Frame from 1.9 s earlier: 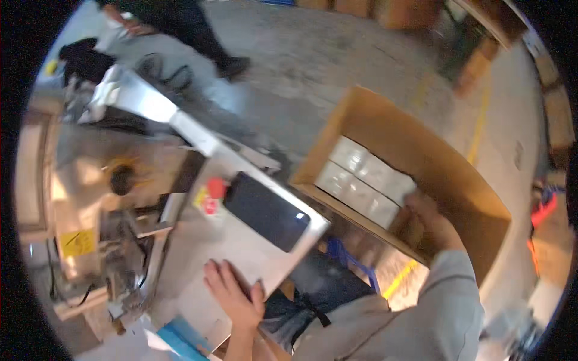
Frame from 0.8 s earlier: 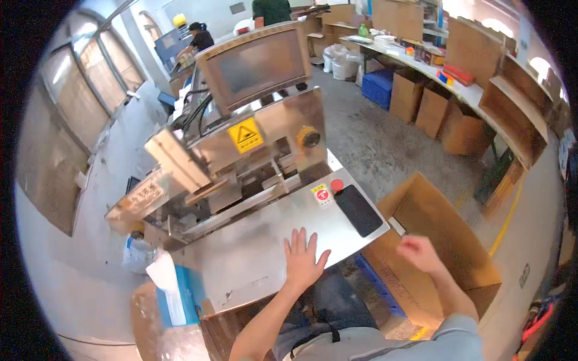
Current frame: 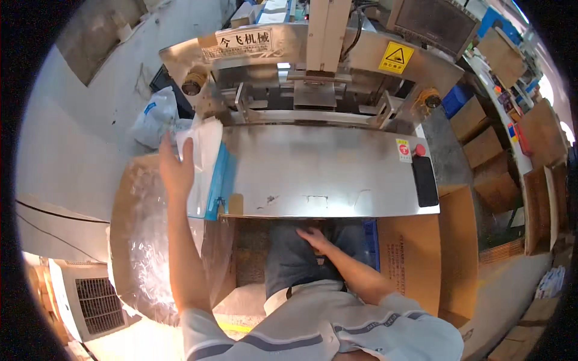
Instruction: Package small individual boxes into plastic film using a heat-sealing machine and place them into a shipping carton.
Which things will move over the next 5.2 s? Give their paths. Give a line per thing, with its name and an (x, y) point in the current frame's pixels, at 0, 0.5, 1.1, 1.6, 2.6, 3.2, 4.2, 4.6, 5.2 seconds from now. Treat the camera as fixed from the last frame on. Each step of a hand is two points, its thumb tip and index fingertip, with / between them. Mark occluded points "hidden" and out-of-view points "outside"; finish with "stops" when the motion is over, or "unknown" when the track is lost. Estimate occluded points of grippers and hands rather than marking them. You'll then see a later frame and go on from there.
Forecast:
clear plastic bag: hidden (193, 155) (331, 224) (333, 250) (333, 261) (322, 180) (318, 131) stops
left hand: (194, 140)/(175, 131) (181, 141)/(176, 143) (321, 224)/(323, 217) (325, 249)/(322, 251) (325, 240)/(322, 238) (309, 150)/(303, 157) (336, 192)/(320, 165) (335, 191)/(321, 167) (325, 181)/(299, 155)
right hand: (300, 231)/(304, 228) (305, 240)/(304, 240) (337, 242)/(353, 210) (351, 239)/(353, 235) (353, 255)/(353, 250) (350, 157)/(349, 159) (324, 121)/(326, 104) (325, 120)/(326, 103) (324, 104)/(326, 89)

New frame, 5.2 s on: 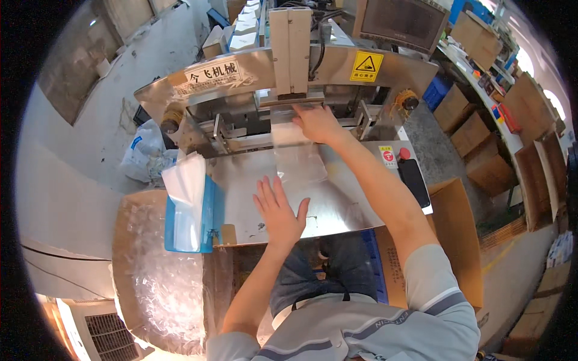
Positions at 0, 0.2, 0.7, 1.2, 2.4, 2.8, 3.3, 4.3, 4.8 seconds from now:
white wrapped box: (289, 135) (289, 135) (289, 135) (300, 151) (376, 196) (393, 205) (377, 257) (352, 267) hidden
clear plastic film scrap: hidden hidden hidden hidden hidden (253, 148) (277, 154) (282, 154) (286, 169)
left hand: (310, 200)/(279, 179) (303, 198)/(268, 180) (302, 199)/(271, 181) (290, 165)/(277, 155) (295, 148)/(285, 149) (245, 159)/(241, 148) (284, 184)/(283, 165) (289, 184)/(289, 166) (292, 193)/(292, 183)
right hand: (299, 122)/(299, 107) (301, 119)/(301, 105) (332, 169)/(336, 153) (316, 153)/(324, 144) (395, 199)/(392, 191) (404, 211)/(411, 208) (380, 254)/(389, 259) (358, 261)/(360, 261) (355, 214)/(365, 203)

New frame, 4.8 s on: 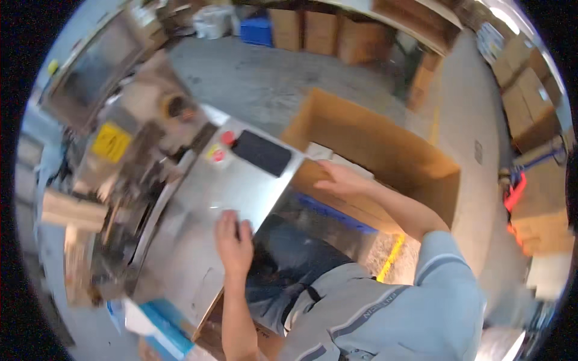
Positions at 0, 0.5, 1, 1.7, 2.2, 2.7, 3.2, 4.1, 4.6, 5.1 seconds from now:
clear plastic bag: hidden hidden (179, 319) (186, 280) (345, 260) (348, 250) (365, 249) (342, 245) (295, 250) (200, 172)
left hand: (247, 226)/(236, 216) outside (156, 315)/(142, 320) (206, 311)/(196, 298) (338, 257)/(336, 266) (358, 261)/(350, 237) (358, 269)/(351, 258) (342, 265)/(334, 260) (264, 264)/(263, 265) (180, 166)/(177, 172)
right hand: (321, 182)/(320, 163) (399, 136)/(395, 124) (399, 134)/(394, 121) (384, 164)/(375, 107) (363, 239)/(362, 230) (358, 250)/(354, 242) (372, 245)/(366, 242) (357, 235)/(353, 227) (308, 197)/(305, 196) (201, 132)/(203, 129)

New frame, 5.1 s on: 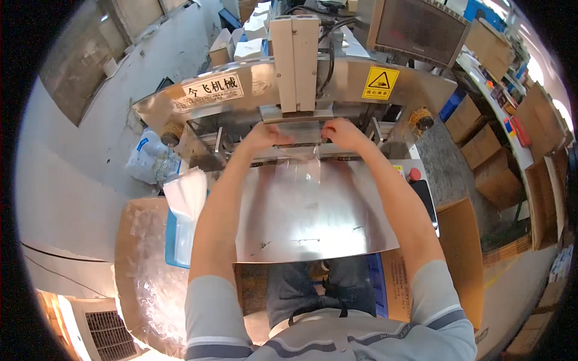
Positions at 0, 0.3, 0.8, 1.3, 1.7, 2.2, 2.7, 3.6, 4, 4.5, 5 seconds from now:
white wrapped box: hidden hidden hidden hidden (296, 171) (296, 171) (300, 174) (361, 246) (462, 255) (433, 296) (412, 293)
clear plastic bag: (301, 155) (292, 163) (294, 171) (297, 172) (301, 161) hidden hidden hidden hidden hidden hidden
left hand: (294, 141)/(288, 141) (301, 151)/(290, 133) (321, 229)/(303, 209) (319, 230)/(301, 210) (305, 223)/(272, 205) (302, 223)/(270, 206) (289, 178)/(274, 175) (320, 181)/(307, 167) (302, 167)/(296, 161) (370, 231)/(369, 208) (367, 230)/(366, 206)
right hand: (323, 135)/(325, 134) (306, 155)/(307, 136) (300, 155)/(304, 131) (298, 144)/(305, 124) (298, 134)/(307, 118) (335, 186)/(340, 169) (322, 174)/(328, 161) (372, 243)/(378, 202) (470, 261)/(488, 244) (434, 292)/(447, 292) (413, 298)/(411, 304)

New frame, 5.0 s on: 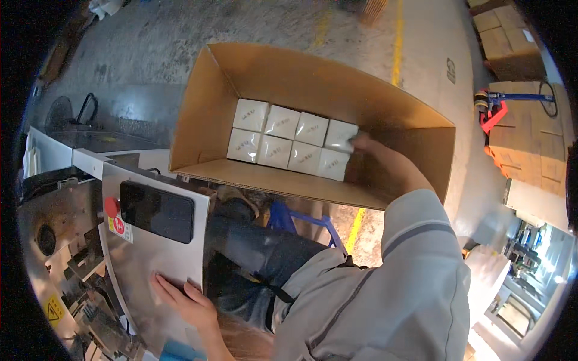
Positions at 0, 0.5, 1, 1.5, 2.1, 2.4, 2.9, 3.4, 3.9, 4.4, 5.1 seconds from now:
white wrapped box: (340, 135) (343, 133) (345, 139) (345, 139) (345, 139) (345, 139) (345, 139) (326, 137) (345, 137) (346, 134) (354, 144)
clear plastic bag: hidden hidden hidden hidden hidden hidden outside (202, 253) (196, 262) (197, 263) (198, 259)
left hand: (186, 284)/(159, 276) (185, 281)/(160, 272) (184, 277)/(166, 272) outside outside outside outside (173, 264)/(168, 256) (172, 273)/(170, 269) stops
right hand: (347, 140)/(353, 143) (344, 149)/(346, 147) (263, 177)/(262, 163) (265, 201)/(260, 168) (265, 193)/(269, 170) (267, 194)/(267, 166) (256, 208)/(257, 175) (346, 144)/(352, 142) (334, 170)/(338, 164) (343, 143)/(342, 144) (351, 138)/(347, 131)

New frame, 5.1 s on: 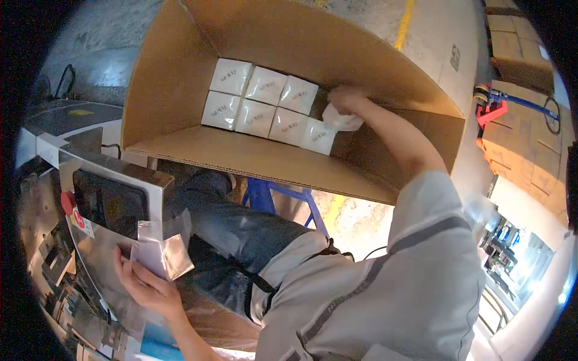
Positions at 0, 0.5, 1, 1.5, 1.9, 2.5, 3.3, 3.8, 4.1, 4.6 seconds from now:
white wrapped box: (342, 117) (334, 106) (354, 92) hidden hidden hidden hidden hidden hidden hidden
clear plastic bag: (163, 249) (166, 249) (169, 239) (168, 262) (198, 333) (202, 338) (204, 324) (212, 342) (192, 333) (162, 327)
left hand: (136, 266)/(133, 259) (137, 264)/(135, 260) (139, 258)/(137, 251) (141, 274)/(137, 268) (172, 337)/(169, 329) (192, 335)/(197, 331) (207, 328)/(200, 323) (204, 344)/(182, 341) (203, 341)/(198, 334) (155, 339)/(154, 334)
right hand: (341, 110)/(337, 102) (343, 116)/(347, 108) (349, 107)/(352, 107) (268, 178)/(257, 148) (294, 177)/(284, 159) (185, 340)/(181, 336) (202, 323)/(199, 316) (204, 338)/(199, 333) (206, 333)/(204, 328) (144, 311)/(142, 300)

